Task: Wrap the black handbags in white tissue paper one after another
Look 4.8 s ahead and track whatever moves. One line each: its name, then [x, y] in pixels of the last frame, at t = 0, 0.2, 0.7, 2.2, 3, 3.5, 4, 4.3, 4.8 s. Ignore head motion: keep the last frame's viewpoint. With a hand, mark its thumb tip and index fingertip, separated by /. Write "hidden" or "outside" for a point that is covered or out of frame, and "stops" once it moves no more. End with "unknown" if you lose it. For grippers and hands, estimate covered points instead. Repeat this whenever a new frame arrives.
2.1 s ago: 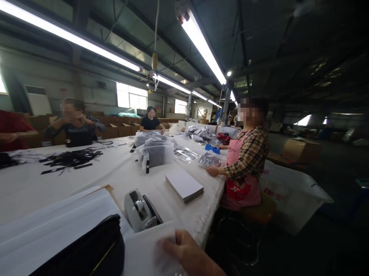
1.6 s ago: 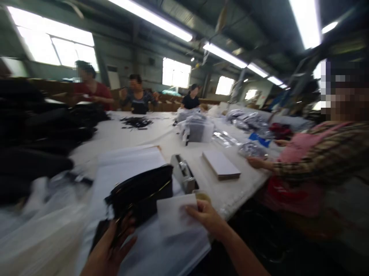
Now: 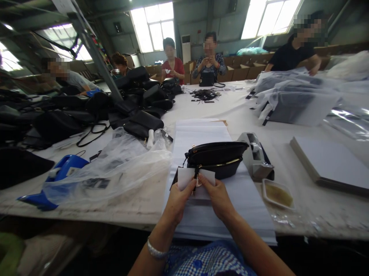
clear tape strip: hidden hidden hidden hidden hidden [267, 165] [270, 181] [269, 185] [200, 186]
left hand: [197, 179]/[198, 176] [195, 180]/[197, 178] [195, 182]/[196, 179] [195, 193]/[191, 170] [198, 186]/[198, 185] stops
right hand: [200, 175]/[196, 175] [207, 178]/[199, 177] [197, 180]/[197, 181] [198, 177]/[200, 190] [268, 156]/[268, 157] [280, 164]/[273, 165] [271, 179]/[271, 182] [262, 196]/[253, 187] [197, 187]/[197, 192]

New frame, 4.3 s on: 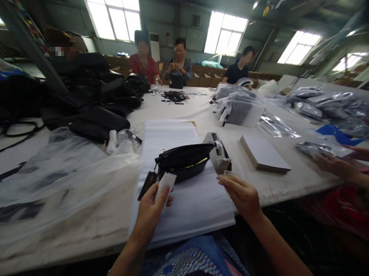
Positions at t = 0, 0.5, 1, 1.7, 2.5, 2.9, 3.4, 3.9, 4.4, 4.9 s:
small white paper sheet: [165, 186] [165, 187] [164, 188] [167, 192] [168, 191] [169, 191] [171, 189] [172, 191] [170, 191] [168, 191]
clear tape strip: [228, 175] [172, 187] [173, 188] hidden hidden hidden hidden hidden hidden hidden
left hand: [169, 188]/[170, 186] [168, 188]/[168, 188] [168, 187]/[170, 187] [170, 191]/[162, 176] [170, 187]/[163, 174] [172, 187]/[169, 177] [174, 187]/[176, 183] [175, 189]/[176, 187] [170, 203]/[169, 198] [168, 199]/[166, 195]
right hand: [224, 185]/[217, 179] [169, 188]/[169, 194] [177, 187]/[170, 187] [174, 186]/[170, 190] [178, 199]/[176, 198] [166, 209]/[166, 210] [168, 203]/[169, 209] [172, 208]/[165, 208] [170, 206]/[167, 216] [224, 152]/[223, 156]

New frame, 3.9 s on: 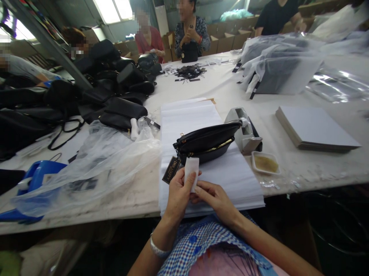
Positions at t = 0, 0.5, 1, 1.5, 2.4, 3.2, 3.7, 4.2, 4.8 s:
clear tape strip: hidden hidden hidden [256, 140] [190, 188] hidden hidden hidden hidden
left hand: [195, 172]/[196, 169] [191, 185]/[189, 179] [189, 181]/[187, 177] [188, 181]/[186, 177] [187, 182]/[187, 177] [187, 183]/[190, 180] [187, 182]/[188, 177] [185, 181]/[179, 167] [182, 175]/[169, 152]
right hand: [193, 189]/[186, 189] [191, 187]/[189, 195] [252, 130]/[251, 135] [262, 142]/[257, 144] [196, 195]/[193, 194] [193, 181]/[187, 173] [194, 178]/[189, 171] [178, 173]/[180, 170] [217, 135]/[206, 111]

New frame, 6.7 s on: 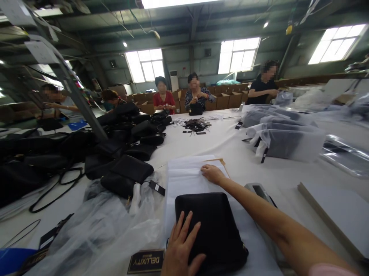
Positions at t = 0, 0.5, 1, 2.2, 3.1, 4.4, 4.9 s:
large white tissue sheet: [199, 188] [195, 187] [198, 187] [209, 217] [208, 246] [211, 227] [208, 227]
left hand: [195, 251]/[200, 222] [197, 250]/[199, 222] [196, 251]/[201, 223] [195, 255]/[196, 252] [212, 267]/[215, 242] [202, 250]/[210, 238] [190, 221]/[194, 209]
right hand: [203, 174]/[201, 171] [199, 171]/[198, 170] [206, 177]/[207, 178] [233, 246]/[223, 245] outside [229, 234]/[225, 233] [222, 223]/[223, 223]

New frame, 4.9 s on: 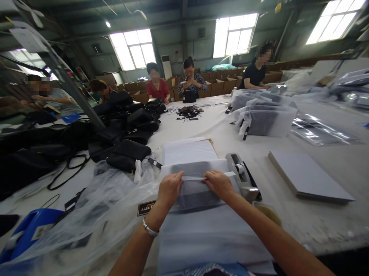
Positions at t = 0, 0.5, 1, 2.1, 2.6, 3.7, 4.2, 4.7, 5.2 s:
clear tape strip: hidden hidden hidden [266, 195] [216, 172] [207, 170] stops
clear tape strip: hidden hidden hidden hidden hidden hidden [254, 196] [263, 197] [214, 181]
left hand: [180, 179]/[183, 172] [194, 192]/[198, 183] [193, 192]/[197, 182] [193, 191]/[197, 182] [192, 191]/[197, 182] [193, 191]/[197, 182] [193, 191]/[197, 182] [193, 191]/[197, 181] [175, 180]/[177, 168]
right hand: [204, 179]/[205, 180] [218, 169]/[216, 164] [246, 180]/[246, 183] [274, 198]/[267, 196] [217, 177]/[218, 177] [249, 180]/[247, 185] [261, 195]/[257, 196] [270, 199]/[264, 196] [217, 182]/[215, 182]

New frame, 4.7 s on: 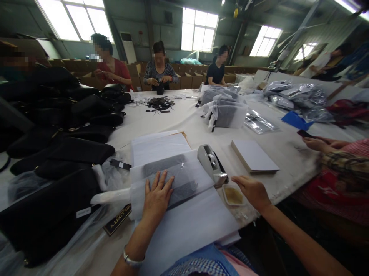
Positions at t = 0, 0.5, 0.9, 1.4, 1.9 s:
clear tape strip: [230, 180] [191, 175] [148, 176] [152, 173] hidden
left hand: [170, 189]/[174, 177] [149, 181]/[150, 166] [145, 182]/[144, 166] [145, 182]/[144, 167] [166, 180]/[162, 166]
right hand: [235, 180]/[231, 179] [194, 175]/[191, 175] [151, 178]/[155, 176] [156, 165]/[161, 158] [186, 201]/[172, 185]

